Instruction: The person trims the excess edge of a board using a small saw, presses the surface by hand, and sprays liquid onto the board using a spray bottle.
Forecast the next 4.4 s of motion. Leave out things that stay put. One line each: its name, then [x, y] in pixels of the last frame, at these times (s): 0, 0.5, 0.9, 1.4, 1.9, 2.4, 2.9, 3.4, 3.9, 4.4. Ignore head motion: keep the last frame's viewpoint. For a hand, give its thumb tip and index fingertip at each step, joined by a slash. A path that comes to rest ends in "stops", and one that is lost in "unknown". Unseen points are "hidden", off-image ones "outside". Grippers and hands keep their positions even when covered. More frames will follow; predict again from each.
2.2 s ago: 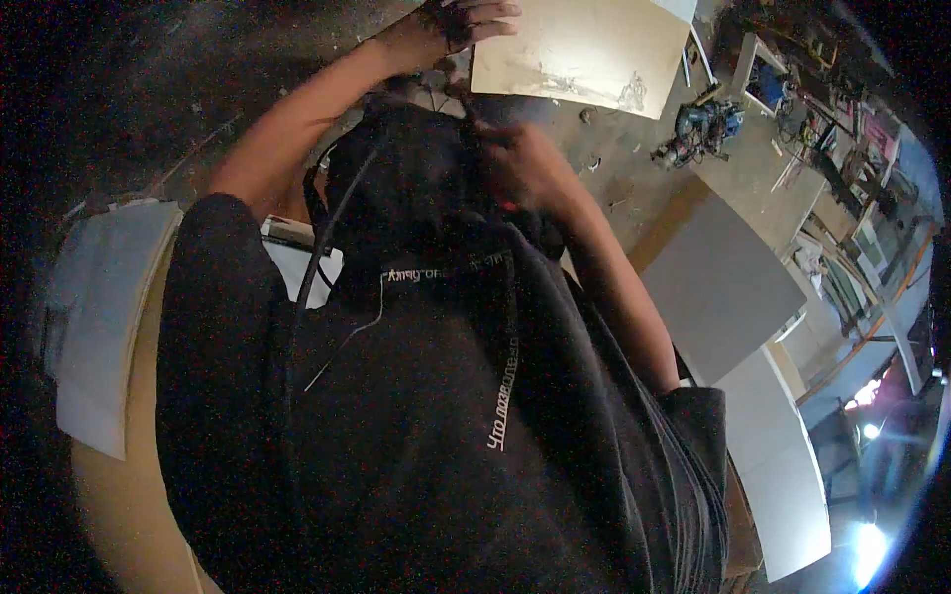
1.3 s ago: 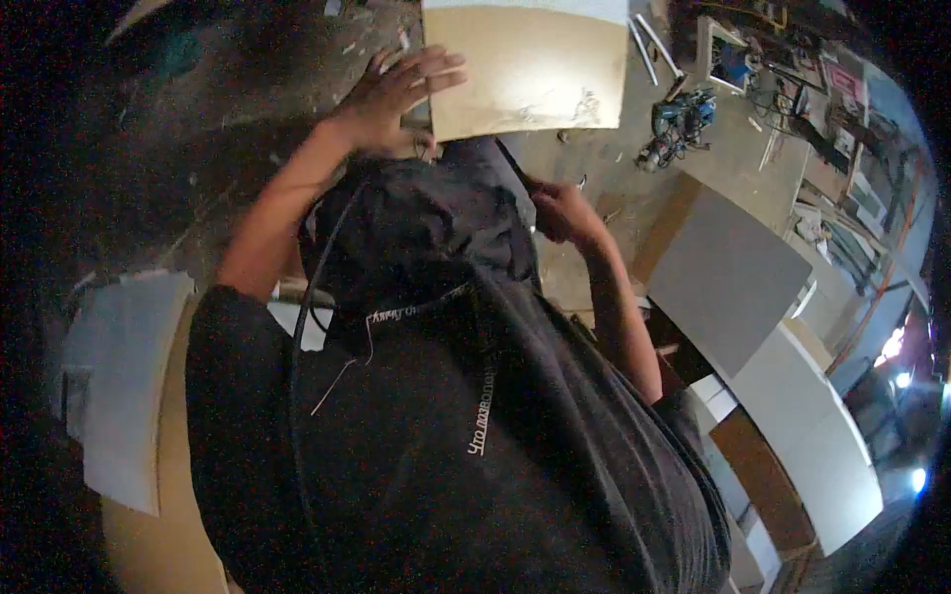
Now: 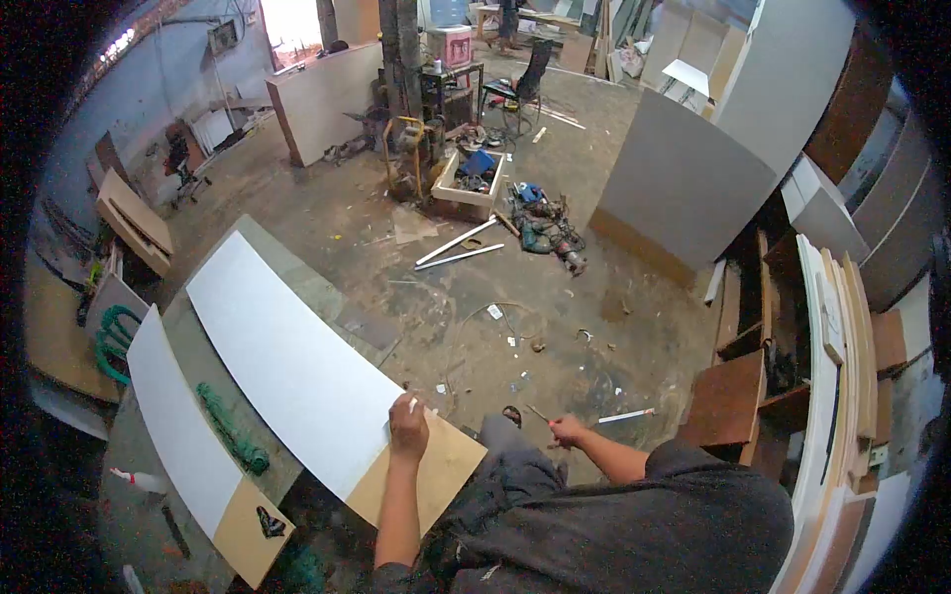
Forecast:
small saw with red handle: [545, 420] [479, 430] [465, 431] [478, 437] [512, 424] [432, 364] [365, 336] [371, 339] stops
left hand: [422, 408]/[423, 398] [400, 408]/[400, 402] [434, 410]/[426, 402] [443, 419]/[434, 419] [403, 413]/[403, 400] [410, 478]/[403, 462] [389, 508]/[381, 506] [387, 429]/[384, 413] [402, 439]/[417, 396] [390, 457]/[401, 393]
right hand: [547, 424]/[549, 430] [488, 439]/[490, 438] [480, 447]/[467, 432] [498, 450]/[480, 443] [520, 436]/[515, 425] [449, 396]/[443, 377] [397, 369]/[386, 349] [406, 381]/[404, 365] [431, 451]/[412, 406] [412, 419]/[384, 387]

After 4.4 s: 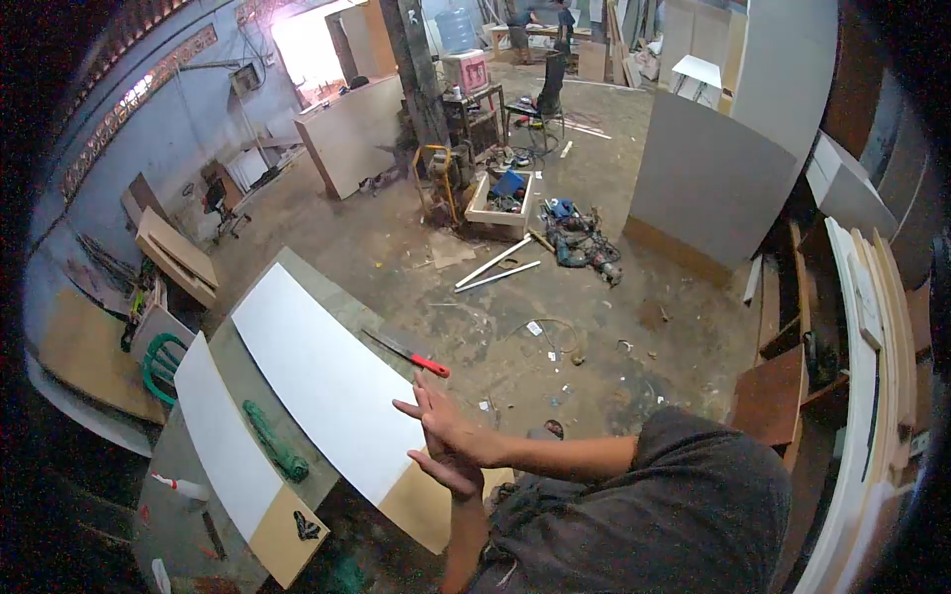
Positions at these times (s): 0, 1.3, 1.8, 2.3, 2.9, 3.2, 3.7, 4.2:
left hand: [403, 451]/[418, 397] [409, 450]/[415, 426] [430, 462]/[435, 439] [416, 462]/[425, 446] [409, 456]/[434, 426] [416, 452]/[444, 423] [422, 453]/[449, 427] [425, 452]/[450, 430]
right hand: [424, 418]/[403, 392] [437, 463]/[420, 431] [442, 478]/[422, 448] [445, 487]/[420, 464] [467, 430]/[458, 409] [477, 425]/[468, 402] [487, 427]/[475, 408] [488, 430]/[479, 414]

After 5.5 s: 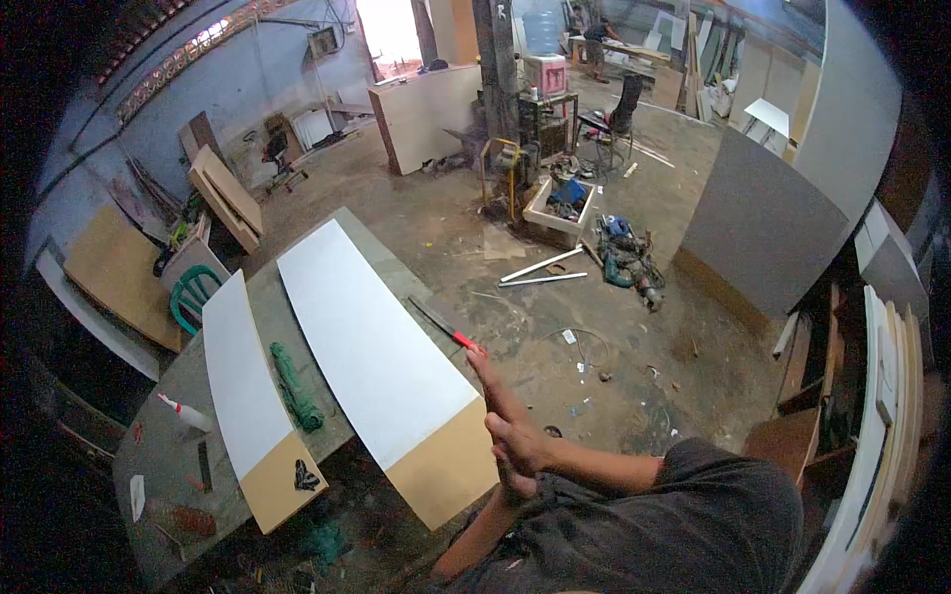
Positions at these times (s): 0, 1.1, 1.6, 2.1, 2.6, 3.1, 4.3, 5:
left hand: [514, 436]/[522, 407] [527, 418]/[526, 406] [514, 435]/[513, 415] [516, 426]/[518, 422] [512, 422]/[509, 413] [502, 416]/[500, 411] [518, 420]/[534, 400] [509, 441]/[506, 400]
right hand: [487, 421]/[474, 355] [521, 367]/[512, 338] [487, 388]/[479, 365] [498, 379]/[489, 357] [488, 384]/[482, 367] [485, 382]/[480, 367] [489, 378]/[479, 372] [501, 368]/[476, 372]

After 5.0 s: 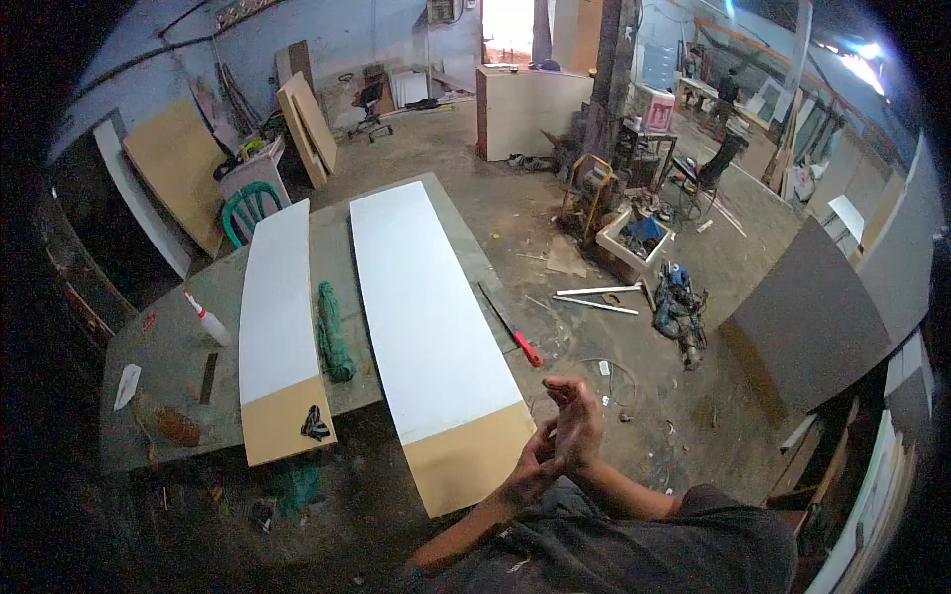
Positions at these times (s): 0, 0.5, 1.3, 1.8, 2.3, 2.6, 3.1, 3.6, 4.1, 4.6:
left hand: [564, 457]/[565, 416] [562, 427]/[567, 413] [579, 456]/[584, 417] [610, 478]/[605, 422] [547, 490]/[518, 428] [478, 500]/[453, 453] [498, 490]/[494, 468] [466, 427]/[469, 418] [460, 408]/[465, 399] [291, 355]/[277, 347]
right hand: [581, 385]/[552, 381] [590, 398]/[553, 390] [615, 416]/[570, 398] [653, 445]/[607, 416] [609, 392]/[590, 370] [512, 478]/[517, 438] [532, 476]/[511, 456] [506, 411]/[488, 401] [493, 396]/[481, 384] [488, 400]/[474, 388]

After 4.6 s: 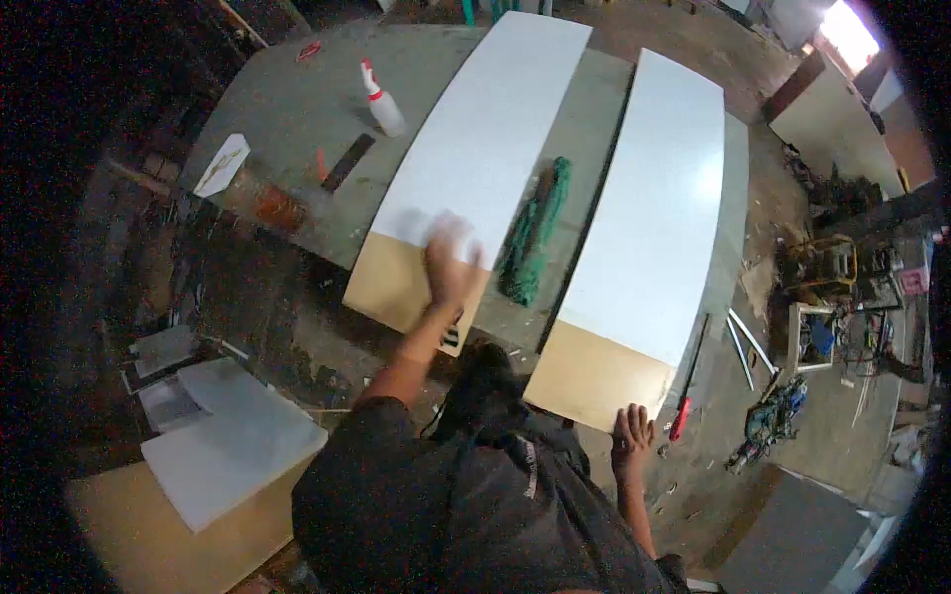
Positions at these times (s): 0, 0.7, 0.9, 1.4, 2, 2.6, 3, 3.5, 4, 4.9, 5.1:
white spray bottle with red trigger: [382, 104] [382, 93] [394, 103] [534, 454] [548, 549] [531, 500] [543, 492] [570, 516] [694, 511] [697, 340] [696, 340]
left hand: [476, 243]/[463, 224] [403, 88]/[390, 83] [410, 99]/[398, 85] [519, 422]/[552, 370] [550, 403]/[533, 390] [637, 436]/[649, 434] [642, 437]/[652, 437] [642, 442]/[649, 440] [644, 441]/[652, 427] stops
right hand: [618, 430]/[620, 411] [594, 439]/[599, 441] [545, 411]/[561, 409] [525, 443]/[572, 443] [554, 552]/[575, 557] [529, 495]/[537, 496] [539, 488]/[545, 486] [575, 509]/[583, 508] [716, 508]/[722, 505] [688, 351]/[710, 333] [684, 370]/[714, 347]

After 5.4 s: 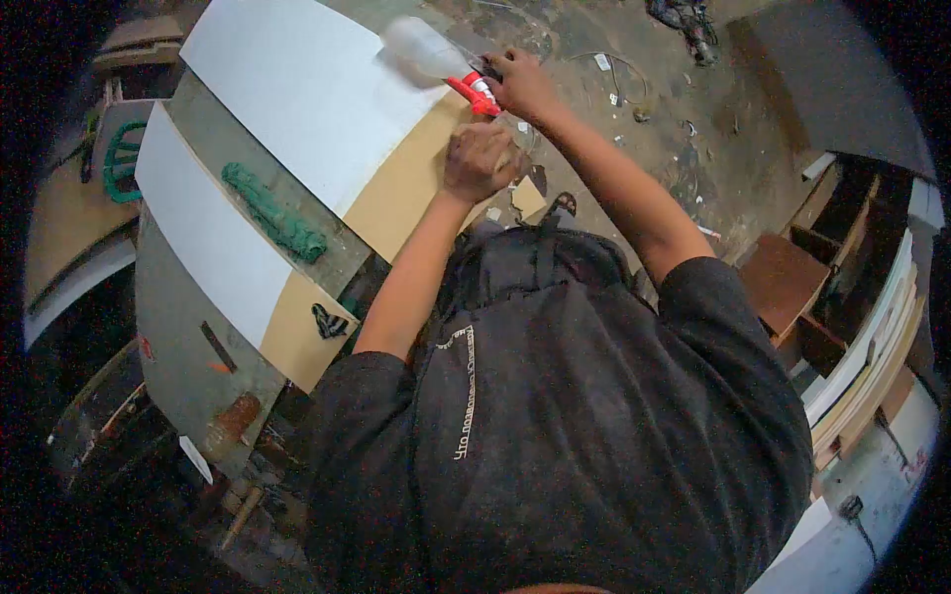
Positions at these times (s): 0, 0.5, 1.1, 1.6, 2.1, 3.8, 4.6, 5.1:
small saw with red handle: [483, 67] [528, 80] [538, 182] [583, 183] [612, 185] [482, 96] stops
white spray bottle with red trigger: [438, 62] [450, 67] [409, 71] hidden hidden [394, 21] [568, 238] [559, 247]
left hand: [521, 155]/[505, 139] [460, 81]/[448, 37] [437, 43]/[418, 26] unknown
right hand: [484, 87]/[491, 55] [545, 101]/[555, 92] [566, 184]/[589, 177] unknown

